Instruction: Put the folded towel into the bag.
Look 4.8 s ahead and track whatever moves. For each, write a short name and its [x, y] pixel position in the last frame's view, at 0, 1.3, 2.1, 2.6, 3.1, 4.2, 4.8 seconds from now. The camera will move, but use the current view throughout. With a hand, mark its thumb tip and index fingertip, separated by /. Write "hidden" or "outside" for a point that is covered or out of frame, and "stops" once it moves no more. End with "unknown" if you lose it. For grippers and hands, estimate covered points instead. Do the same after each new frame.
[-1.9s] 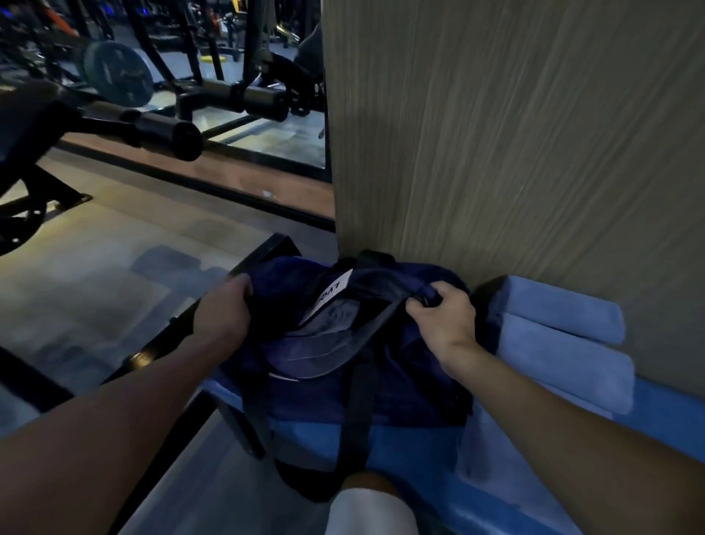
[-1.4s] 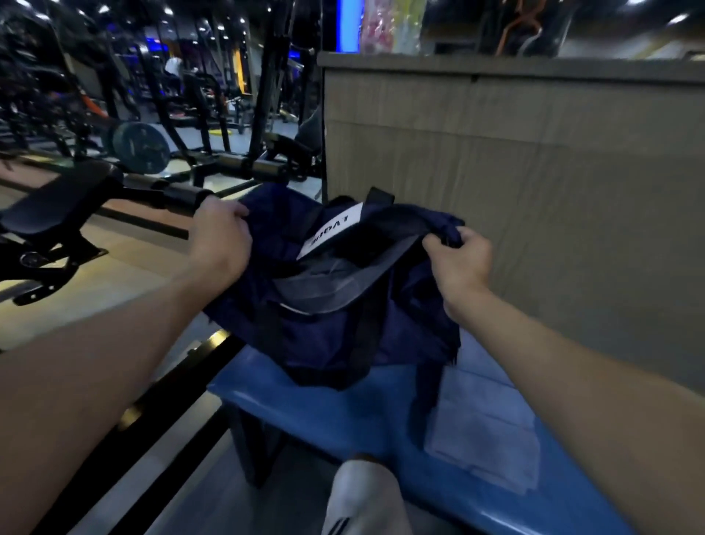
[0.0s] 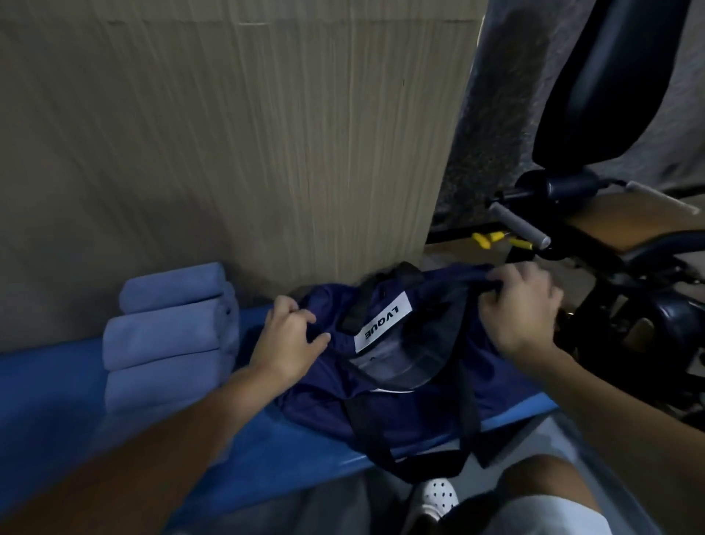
navy duffel bag: [402, 359] [398, 359] [411, 347] [414, 348] [417, 348] [398, 358] [396, 362]
folded blue towel: [165, 333] [165, 333] [165, 333] [158, 333] [207, 268] [379, 324] [346, 336]
left hand: [329, 335]/[311, 315] [311, 359]/[304, 316] [282, 345]/[285, 344] unknown
right hand: [490, 293]/[489, 283] [372, 290]/[378, 269] [228, 314]/[230, 295] [184, 323]/[205, 317] [238, 255]/[242, 249] [387, 283]/[384, 304] [338, 322]/[349, 328]

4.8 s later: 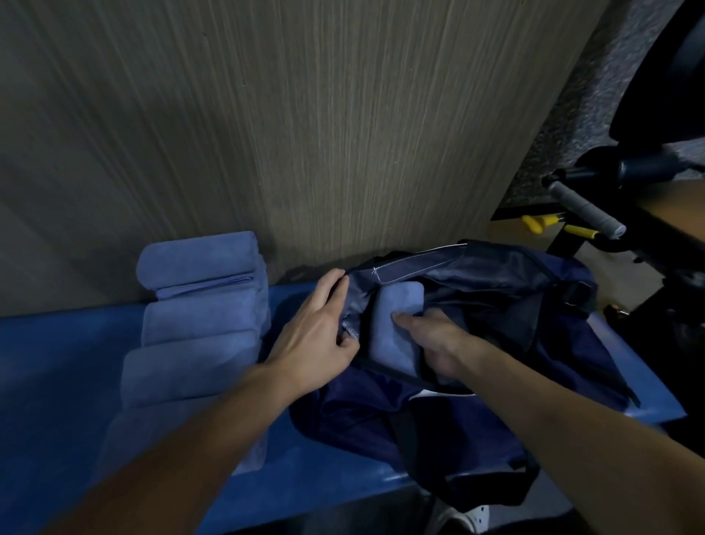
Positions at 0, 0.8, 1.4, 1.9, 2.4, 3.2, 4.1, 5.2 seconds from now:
folded blue towel: [395, 328] [364, 334] [369, 342] [365, 347] [365, 347] hidden [377, 342] [373, 344]
folded blue towel: [187, 367] [187, 367] [187, 367] [187, 367] [189, 372] [315, 311] [428, 339] [418, 344]
left hand: [350, 331]/[344, 270] [353, 356]/[339, 279] [360, 383]/[342, 293] [200, 349]/[202, 313] [197, 383]/[186, 344] [305, 305]/[305, 300] [390, 388]/[368, 308] [390, 389]/[365, 320]
right hand: [387, 311]/[396, 318] [348, 335]/[377, 325] [359, 340]/[392, 326] [251, 372]/[274, 360] [227, 355]/[249, 347] [322, 293]/[317, 296] [427, 325]/[428, 328] [411, 380]/[415, 320]

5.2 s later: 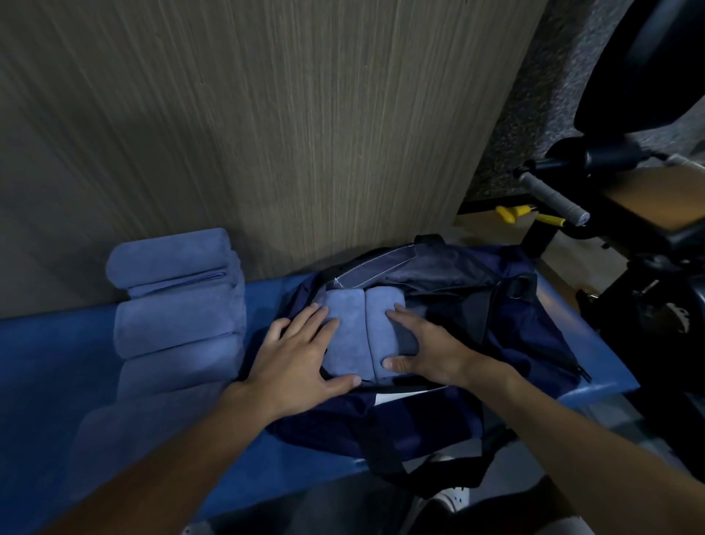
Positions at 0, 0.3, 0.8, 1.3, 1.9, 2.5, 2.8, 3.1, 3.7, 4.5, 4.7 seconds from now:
navy duffel bag: [419, 353] [419, 353] [419, 353] [419, 353] [419, 353] [420, 360] [418, 365] [429, 372] [429, 368] [427, 361] [425, 363]
folded blue towel: [347, 333] [345, 332] [347, 319] stops
folded blue towel: [389, 331] [387, 330] [392, 316] stops
folded blue towel: [138, 432] [138, 432] [138, 432] [121, 456] [351, 337] [437, 324] [436, 320] [460, 327] [459, 336] [449, 334] [448, 335]
left hand: [360, 374]/[337, 310] [357, 369]/[337, 310] [215, 399]/[221, 352] [182, 429]/[158, 408] [362, 311]/[346, 295] [429, 317]/[418, 287] [430, 308]/[417, 283] [452, 313]/[437, 288] [483, 368]/[472, 306] [480, 359]/[469, 320] [475, 369]/[468, 323]
right hand: [382, 365]/[386, 308] [379, 356]/[387, 303] [261, 389]/[273, 346] [197, 419]/[222, 365] [364, 343]/[358, 328] [473, 336]/[488, 341] [499, 348]/[507, 362] [520, 358]/[522, 375] [528, 365]/[534, 378] [531, 325]/[535, 341] [554, 337]/[551, 348]

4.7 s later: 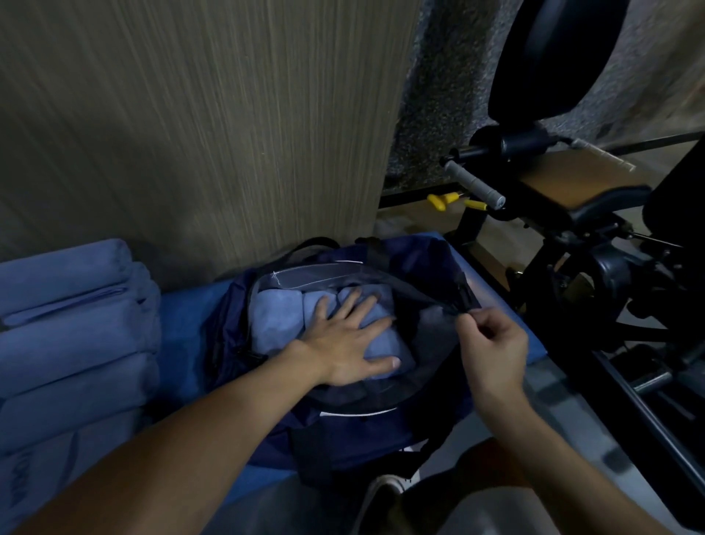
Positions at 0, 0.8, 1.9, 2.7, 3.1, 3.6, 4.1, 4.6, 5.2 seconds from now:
navy duffel bag: [347, 359] [345, 361] [350, 354] [341, 364] [346, 358] [365, 331] stops
folded blue towel: [367, 329] [370, 327] [365, 323] [364, 333] [362, 330] [358, 316] [354, 303] stops
folded blue towel: [62, 275] [62, 275] [62, 275] [62, 275] [62, 275] [62, 275] [87, 273] [92, 270] [103, 262]
left hand: [396, 359]/[391, 314] [402, 356]/[391, 313] [392, 347]/[391, 326] [386, 354]/[390, 314] [380, 361]/[382, 309] [175, 333]/[194, 314] [3, 300]/[8, 255] [39, 288]/[32, 251] [45, 251]/[41, 212]
right hand: [462, 320]/[460, 330] [439, 285]/[459, 280] [453, 240]/[458, 239] [452, 315]/[476, 289] [442, 310]/[468, 285] [285, 296]/[288, 273] [88, 259]/[130, 271] [67, 263]/[90, 260] [77, 214]/[86, 201]

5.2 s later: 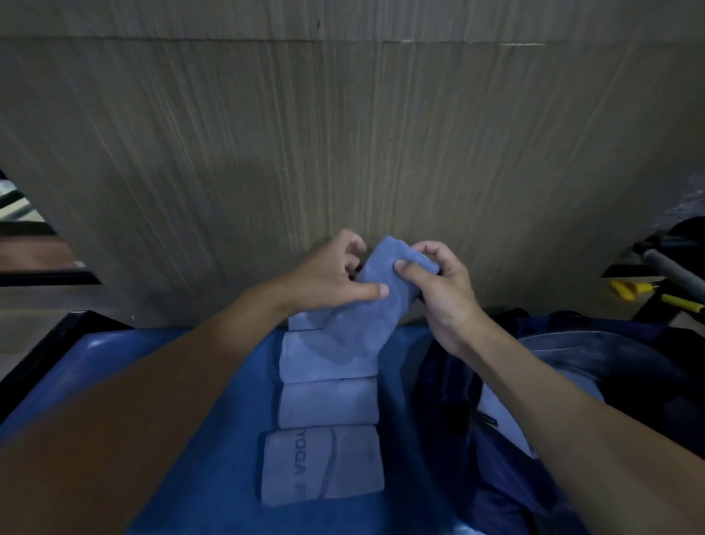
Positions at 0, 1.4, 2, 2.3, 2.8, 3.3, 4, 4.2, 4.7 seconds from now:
navy duffel bag: [573, 425] [542, 433] [549, 437] [550, 434] [571, 442] [580, 427] [579, 431] stops
folded blue towel: [372, 298] [570, 412] [596, 411] [592, 417] [597, 418] [596, 398] [600, 410] [598, 407] [603, 417]
left hand: [387, 291]/[370, 259] [634, 394]/[584, 387] [668, 413]/[643, 369] [663, 426]/[638, 383] [663, 432]/[645, 387] [660, 412]/[611, 396] [648, 426]/[643, 381] [651, 434]/[638, 377] [608, 459]/[653, 407]
right hand: [398, 266]/[407, 257] [695, 388]/outside outside outside outside outside outside outside outside

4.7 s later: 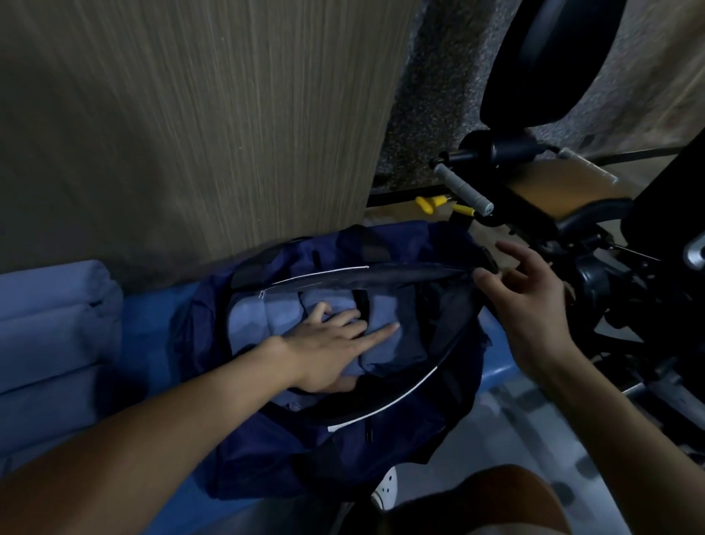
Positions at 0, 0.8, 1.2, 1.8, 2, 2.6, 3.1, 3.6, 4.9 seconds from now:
folded blue towel: [391, 328] [392, 315] [392, 314] [382, 324] [381, 324] [357, 335] [354, 335] hidden [311, 346]
folded blue towel: [51, 345] [51, 345] [51, 345] [51, 345] [51, 345] [51, 345] [51, 345] [51, 345] [125, 277]
left hand: [364, 374]/[396, 315] [399, 346]/[395, 324] [410, 331]/[410, 317] [415, 324]/[410, 311] [406, 328]/[388, 314] [376, 344]/[383, 293] [368, 353]/[376, 308] [138, 329]/[171, 315] [12, 291]/[2, 278]
right hand: [477, 270]/[489, 243] [471, 256]/[480, 230] [470, 265]/[483, 236] [460, 264]/[470, 237] [466, 261]/[475, 236] [458, 264]/[470, 240] [447, 267]/[459, 247] [270, 263]/[274, 240] [9, 294]/[39, 295]

